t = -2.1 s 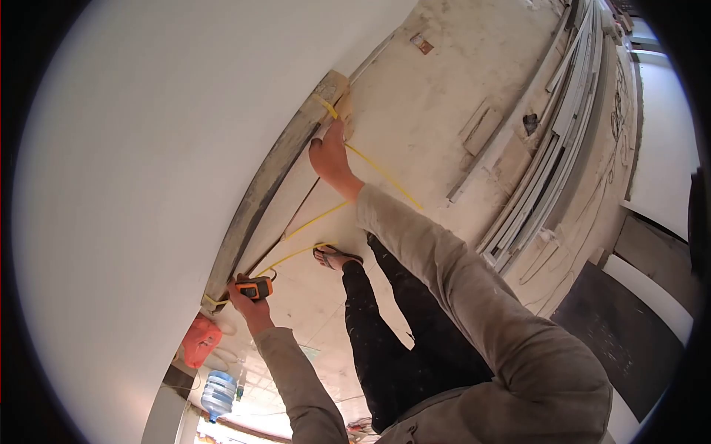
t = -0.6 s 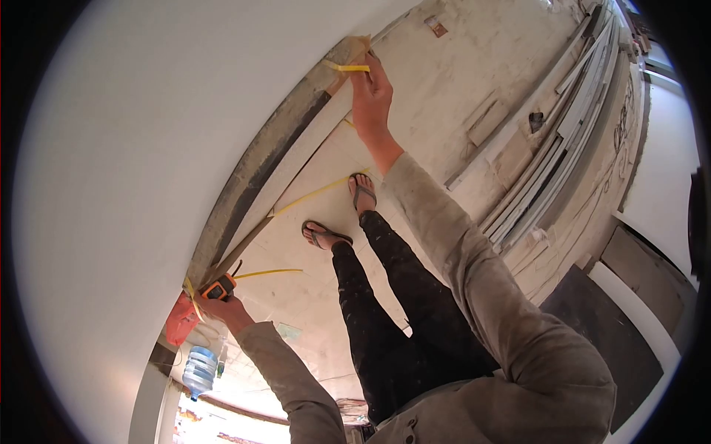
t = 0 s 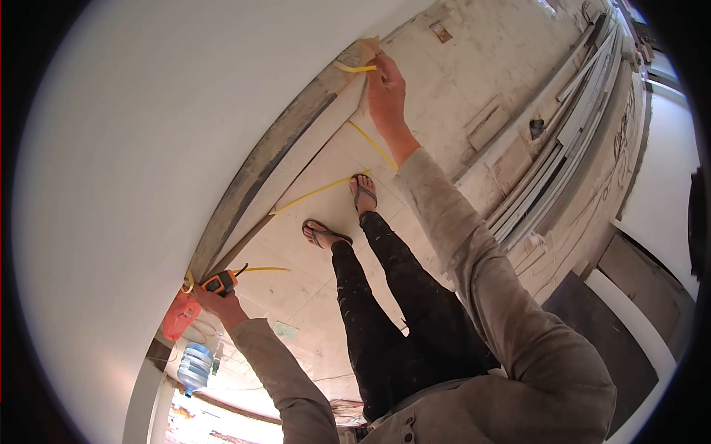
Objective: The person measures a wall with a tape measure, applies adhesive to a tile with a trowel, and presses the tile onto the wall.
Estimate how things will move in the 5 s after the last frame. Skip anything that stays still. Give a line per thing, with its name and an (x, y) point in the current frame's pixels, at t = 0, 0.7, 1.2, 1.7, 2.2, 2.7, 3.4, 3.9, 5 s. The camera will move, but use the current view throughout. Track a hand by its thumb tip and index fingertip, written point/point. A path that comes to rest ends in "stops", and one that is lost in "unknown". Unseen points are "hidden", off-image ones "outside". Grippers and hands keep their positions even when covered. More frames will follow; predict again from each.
orange and black tape measure: (220, 283) (221, 285) (224, 288) (226, 289) (229, 292) (237, 297) (236, 295) (234, 296) (238, 289)
large beige tile: (298, 162) (296, 160) (306, 152) (301, 150) (297, 161) (319, 178) (298, 207) (269, 231) (233, 289)
left hand: (190, 280)/(196, 273) (192, 285)/(197, 275) (195, 288)/(197, 277) (198, 291)/(201, 281) (198, 290)/(203, 285) (208, 293)/(213, 290) (208, 292)/(212, 287) (206, 290)/(207, 286) (212, 286)/(208, 281)
right hand: (370, 62)/(367, 57) (374, 56)/(372, 66) (370, 58)/(377, 69) (374, 61)/(371, 59) (374, 60)/(366, 68) (366, 63)/(375, 72) (358, 72)/(364, 50) (353, 72)/(366, 49) (291, 137)/(292, 137)

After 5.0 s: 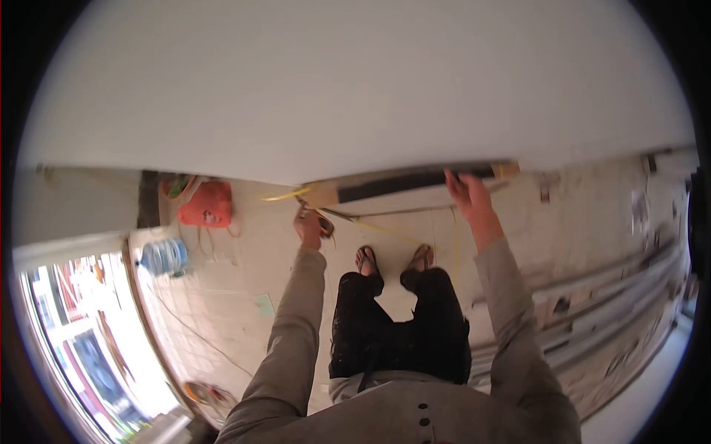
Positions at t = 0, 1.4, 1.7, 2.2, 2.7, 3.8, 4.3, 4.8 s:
orange and black tape measure: (324, 228) (284, 418) (247, 416) (217, 426) (191, 425) hidden hidden hidden
left hand: (313, 207)/(308, 203) (269, 409)/(274, 403) (233, 409)/(240, 403) (207, 419)/(212, 416) (189, 423)/(192, 420) (204, 441)/(204, 439) (200, 437)/(198, 435) (262, 432)/(263, 430)
right hand: (463, 175)/(463, 176) (234, 307)/(238, 304) (190, 332)/(193, 329) (167, 374)/(169, 372) (163, 373)/(164, 371) (201, 432)/(202, 431) (239, 437)/(243, 438) (278, 429)/(276, 434)

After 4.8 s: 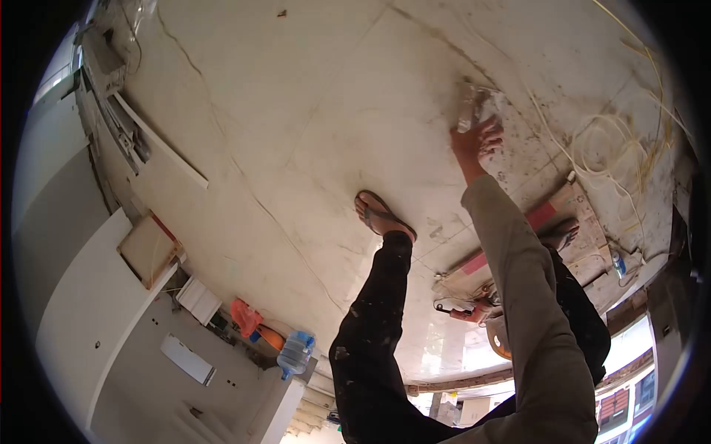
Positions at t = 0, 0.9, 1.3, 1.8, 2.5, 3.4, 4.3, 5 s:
orange and black tape measure: hidden (282, 426) (129, 396) (92, 344) (113, 319) (125, 264) (133, 275) (133, 264)
wooden-handled trowel: (475, 109) (174, 401) (106, 378) (71, 320) (90, 232) (107, 247) (122, 258) (119, 256)
left hand: (398, 215)/(391, 213) (266, 414)/(265, 406) (110, 380)/(115, 378) (88, 337)/(89, 334) (115, 320)/(115, 317) (126, 269)/(130, 266) (133, 279)/(137, 280) (136, 272)/(141, 272)
right hand: (450, 127)/(495, 116) (182, 423)/(185, 409) (109, 395)/(108, 376) (64, 321)/(68, 311) (91, 235)/(92, 229) (107, 245)/(109, 247) (120, 256)/(123, 257) (117, 254)/(120, 255)

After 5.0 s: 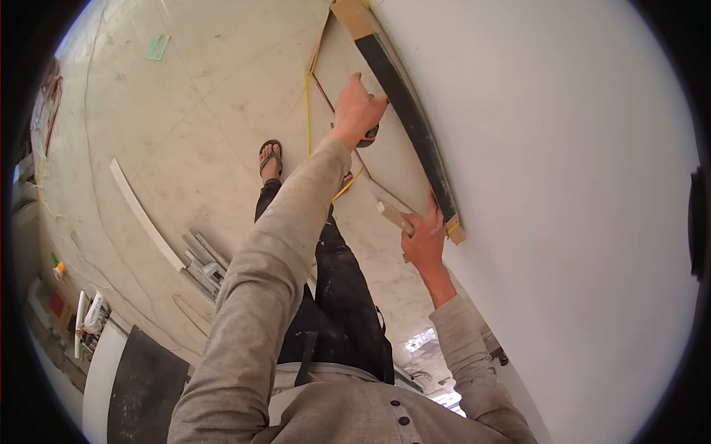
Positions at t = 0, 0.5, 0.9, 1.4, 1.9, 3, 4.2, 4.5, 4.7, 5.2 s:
orange and black tape measure: (364, 133) (371, 133) (338, 146) (326, 150) (324, 154) (325, 153) (331, 147) (331, 144) (332, 144) (325, 147)
wooden-handled trowel: (396, 218) (392, 225) (416, 200) (383, 183) (366, 171) (370, 163) (381, 174) (419, 232) (431, 223) (354, 197)
large beige tile: (389, 150) (389, 152) (355, 134) (342, 148) (339, 149) (345, 149) (343, 142) (349, 140) stops
left hand: (386, 96)/(356, 77) (378, 97)/(362, 82) (361, 110)/(336, 108) (344, 117)/(316, 99) (344, 117)/(316, 99) (353, 113)/(321, 99) (356, 110)/(324, 96) (354, 110)/(325, 99) (357, 109)/(330, 106) (352, 115)/(329, 125)
right hand: (410, 230)/(407, 215) (407, 232)/(402, 221) (425, 222)/(429, 201) (396, 208)/(397, 181) (386, 207)/(385, 178) (386, 198)/(388, 178) (399, 205)/(403, 189) (425, 263)/(436, 245) (433, 245)/(443, 233) (380, 213)/(369, 162)

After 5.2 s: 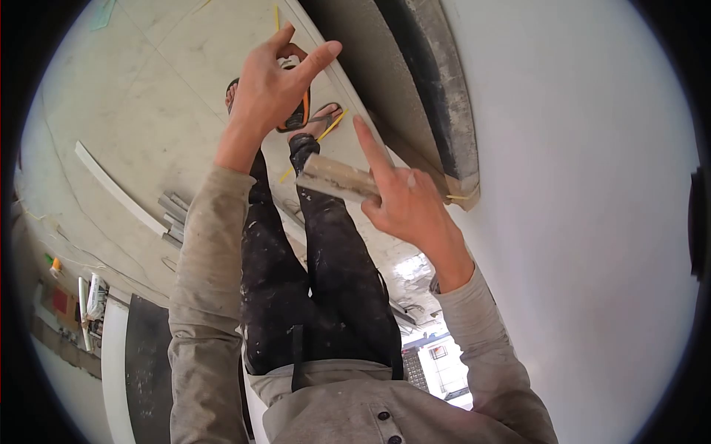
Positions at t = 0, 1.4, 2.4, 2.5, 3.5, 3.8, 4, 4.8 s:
orange and black tape measure: (293, 105) (302, 70) (322, 72) (319, 76) (328, 89) stops
wooden-handled trowel: (342, 181) outside outside outside outside outside outside outside
large beige tile: (341, 94) (285, 42) (286, 33) (283, 30) (308, 14) (293, 18) (300, 27) (296, 10)
left hand: (337, 53)/(300, 67) (334, 55)/(285, 26) (363, 66)/(295, 27) (365, 67)/(297, 30) (367, 63)/(313, 22) (362, 65)/(314, 16) (365, 65)/(315, 15) (372, 54)/(322, 17)

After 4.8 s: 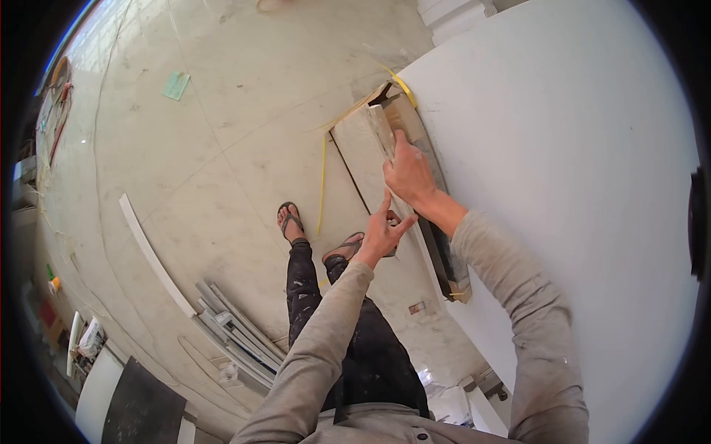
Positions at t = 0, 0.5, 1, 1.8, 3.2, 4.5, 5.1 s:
orange and black tape measure: (391, 235) (365, 226) (352, 161) (354, 163) (351, 165) (339, 160) (344, 160)
wooden-handled trowel: (384, 139) (398, 145) (390, 146) (397, 145) (418, 194) (385, 177) (390, 176)
large beige tile: (375, 186) (386, 199) (388, 200) (389, 209) (387, 203) (376, 201) (381, 201)
left hand: (415, 219)/(385, 189) (374, 188)/(357, 173) (370, 120)/(354, 109) (370, 120)/(359, 110) (365, 124)/(353, 112) (362, 126)/(346, 115) (362, 123)/(352, 113)
right hand: (389, 160)/(393, 137) (402, 168)/(413, 152) (390, 164)/(397, 168) (393, 166)/(408, 162) (414, 212)/(419, 217) (392, 204)/(389, 187) (399, 200)/(394, 190)

